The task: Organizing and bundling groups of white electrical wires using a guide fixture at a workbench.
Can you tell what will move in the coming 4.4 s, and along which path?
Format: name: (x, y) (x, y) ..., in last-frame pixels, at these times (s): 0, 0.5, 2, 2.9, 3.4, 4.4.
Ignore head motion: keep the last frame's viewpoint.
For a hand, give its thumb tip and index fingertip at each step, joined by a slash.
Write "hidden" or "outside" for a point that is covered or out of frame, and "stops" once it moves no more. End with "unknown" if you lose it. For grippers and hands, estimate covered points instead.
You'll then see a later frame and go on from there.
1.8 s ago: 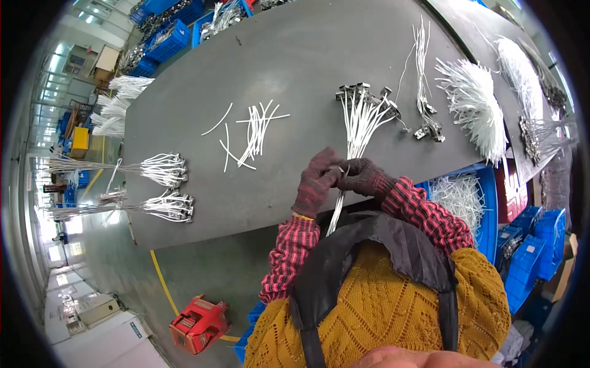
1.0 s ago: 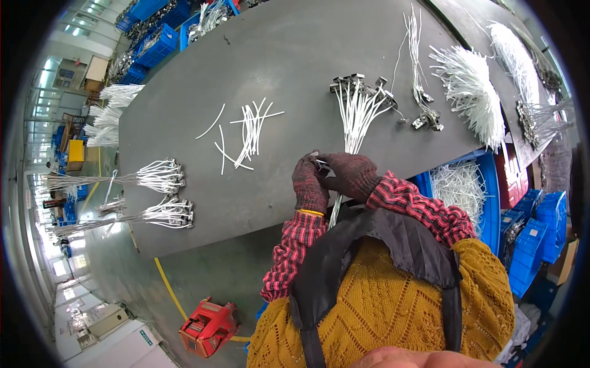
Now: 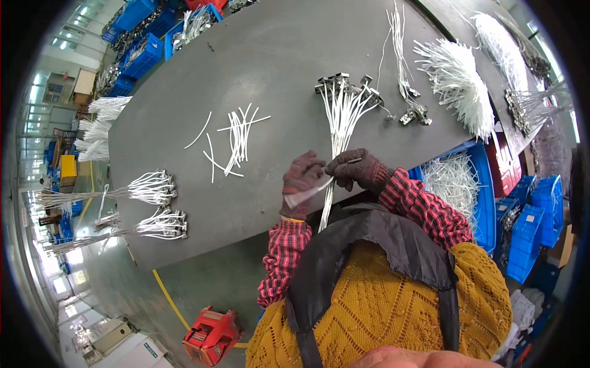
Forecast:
large bundle of white wires with metal terminals: (338, 147) (336, 145) (329, 150) (90, 244) (86, 249) (122, 201)
white tie strip: (323, 185) (327, 166) (328, 176) (96, 235) (92, 237) hidden
white wire with metal terminal: hidden hidden hidden (254, 176) (245, 189) (285, 185)
left hand: (322, 169)/(322, 163) (324, 173)/(319, 164) (328, 179)/(332, 181) (83, 246)/(79, 240) (80, 239)/(76, 235) (212, 221)/(211, 221)
right hand: (337, 168)/(331, 171) (328, 174)/(320, 163) (355, 179)/(353, 174) (324, 173)/(317, 161) (269, 184)/(268, 181) (275, 211)/(270, 199)

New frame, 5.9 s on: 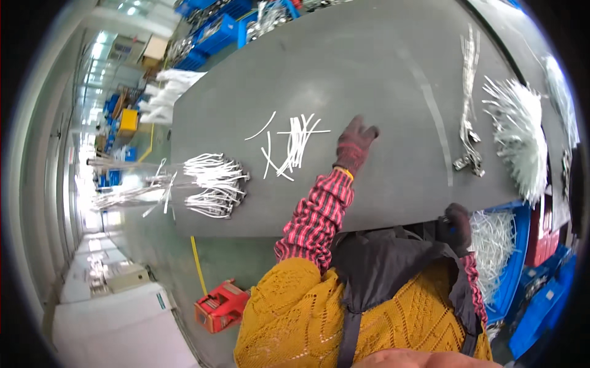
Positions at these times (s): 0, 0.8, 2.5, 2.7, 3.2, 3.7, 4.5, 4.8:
bunch of short white sleeves: (297, 143) (305, 138) (375, 179) (359, 180) (383, 158) (434, 154) (432, 144) (447, 162)
white wire with metal terminal: (435, 115) (447, 86) (447, 101) (447, 101) (453, 118) (451, 207) (460, 229) (436, 135)
left hand: (372, 126)/(359, 117) (303, 145)/(299, 144) (380, 183)/(388, 189) (366, 201)/(374, 204) (393, 179)/(398, 180) (447, 167)/(450, 170) (443, 153)/(446, 153) (458, 182)/(459, 184)
right hand: (444, 219)/(450, 214) (443, 166)/(450, 154) (400, 135)/(404, 120) (436, 164)/(452, 155) (430, 190)/(442, 182) (455, 295)/(456, 290) (462, 314)/(464, 308) (457, 243)/(469, 226)

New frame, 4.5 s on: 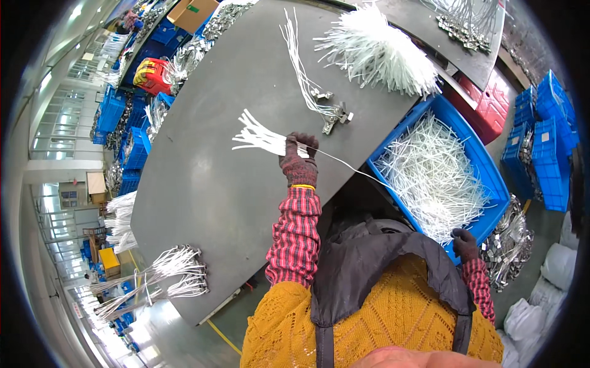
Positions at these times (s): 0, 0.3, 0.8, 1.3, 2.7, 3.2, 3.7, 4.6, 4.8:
bunch of short white sleeves: (272, 141) (297, 141) (258, 154) (295, 132) (275, 143) (256, 155) (291, 137) (283, 127) (282, 129)
white wire with metal terminal: (369, 177) (281, 127) (252, 118) stops
white wire with metal terminal: hidden hidden (297, 78) (309, 107) (253, 127) (249, 148) stops
white wire with metal terminal: hidden hidden hidden hidden hidden (297, 88) (293, 119) (373, 175) (367, 178)
left hand: (289, 137)/(294, 135) (321, 146)/(326, 146) (279, 159)/(281, 160) (312, 130)/(319, 132) (296, 142)/(303, 144) (273, 166)/(278, 170) (309, 135)/(316, 134) (299, 124)/(308, 124) (300, 128)/(308, 128)
right hand: (455, 237)/(454, 231) (373, 190)/(375, 168) (342, 131)/(338, 115) (339, 183)/(340, 174) (336, 168)/(345, 151) (340, 126)/(349, 105) (339, 162)/(343, 153) (461, 254)/(461, 250) (454, 243)/(453, 239)

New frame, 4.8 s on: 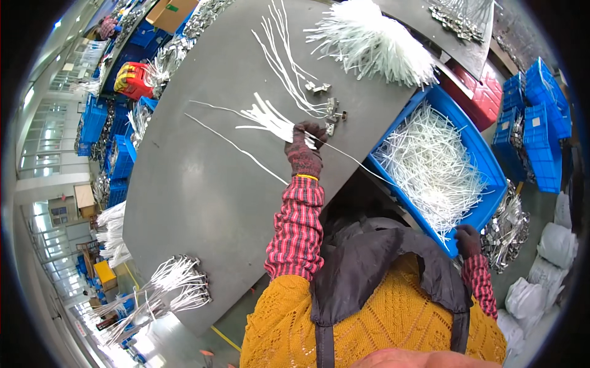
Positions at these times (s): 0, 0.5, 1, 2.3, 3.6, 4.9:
bunch of short white sleeves: (279, 126) (284, 138) (258, 152) (263, 134) (241, 155) (260, 139)
white wire with metal terminal: (373, 174) (248, 129) (242, 129) stops
white wire with metal terminal: hidden hidden (283, 73) (367, 171) (239, 139) (239, 139)
white wire with metal terminal: hidden hidden hidden (265, 90) (251, 104) (361, 175)
left hand: (298, 124)/(307, 124) (304, 152)/(311, 157) (280, 149)/(288, 150) (282, 128)/(291, 126) (261, 153)/(269, 153) (277, 135)/(286, 132)
right hand: (457, 231)/(456, 226) (313, 156)/(319, 143) (334, 112)/(316, 104) (455, 228)/(454, 226) (307, 155)/(301, 145) (446, 210)/(445, 205)

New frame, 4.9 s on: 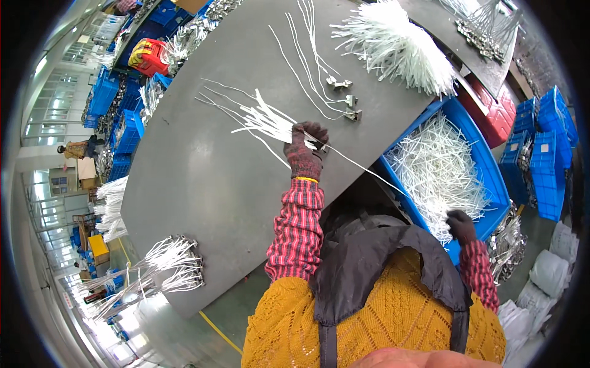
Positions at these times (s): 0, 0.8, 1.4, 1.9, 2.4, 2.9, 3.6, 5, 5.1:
bunch of short white sleeves: (277, 127) (251, 138) (281, 141) (252, 150) (279, 151) (311, 117) (287, 116) (265, 143) (269, 145)
white wire with metal terminal: (373, 175) (356, 174) (240, 121) (252, 129) (252, 129) (252, 129) hidden hidden hidden
white wire with metal terminal: hidden hidden (303, 73) (303, 73) (315, 78) (326, 100) (387, 171) (241, 120) (235, 119)
left hand: (294, 125)/(303, 123) (272, 134)/(281, 133) (306, 148)/(309, 152) (271, 156)/(277, 161) (299, 149)/(309, 150) (335, 117)/(342, 118) (308, 112)/(317, 112) (287, 144)/(296, 144) (289, 147)/(299, 147)
right hand: (449, 220)/(448, 215) (441, 210)/(440, 204) (317, 166)/(313, 150) (340, 134)/(342, 115) (363, 129)/(363, 115) (382, 189)/(383, 183) (463, 250)/(465, 243) (328, 174)/(330, 159) (327, 174)/(327, 156)

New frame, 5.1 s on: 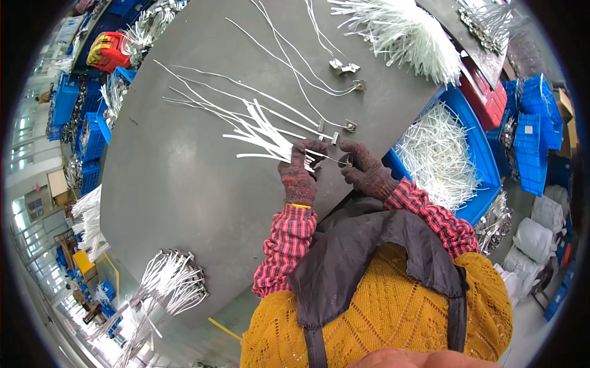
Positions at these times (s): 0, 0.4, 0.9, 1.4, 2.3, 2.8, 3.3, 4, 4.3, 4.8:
bunch of short white sleeves: (274, 143) (256, 160) (270, 142) (268, 128) (314, 136) (250, 155) (285, 136) (268, 133) (290, 134) (285, 137)
white wire with metal terminal: (238, 118) (249, 99) stops
white wire with metal terminal: (295, 72) (295, 72) (291, 93) (386, 169) (245, 115) (237, 114) hidden hidden hidden hidden
white wire with metal terminal: (302, 58) (302, 58) (302, 58) (302, 58) (302, 58) (299, 50) (318, 89) (394, 168) (391, 171) (222, 125)
left hand: (300, 144)/(310, 143) (281, 164)/(287, 163) (292, 143)/(299, 142) (288, 122)/(296, 118) (345, 143)/(350, 142) (274, 158)/(282, 159) (330, 132)/(326, 129) (287, 124)/(297, 119) (320, 129)/(330, 127) (316, 137)/(320, 138)
right hand: (344, 171)/(341, 151) (343, 155)/(333, 138) (344, 165)/(326, 159) (446, 205)/(443, 200) (367, 164)/(367, 138) (364, 92)/(360, 73) (358, 174)/(346, 164) (464, 214)/(463, 209) (441, 203)/(441, 191) (334, 148)/(329, 122)

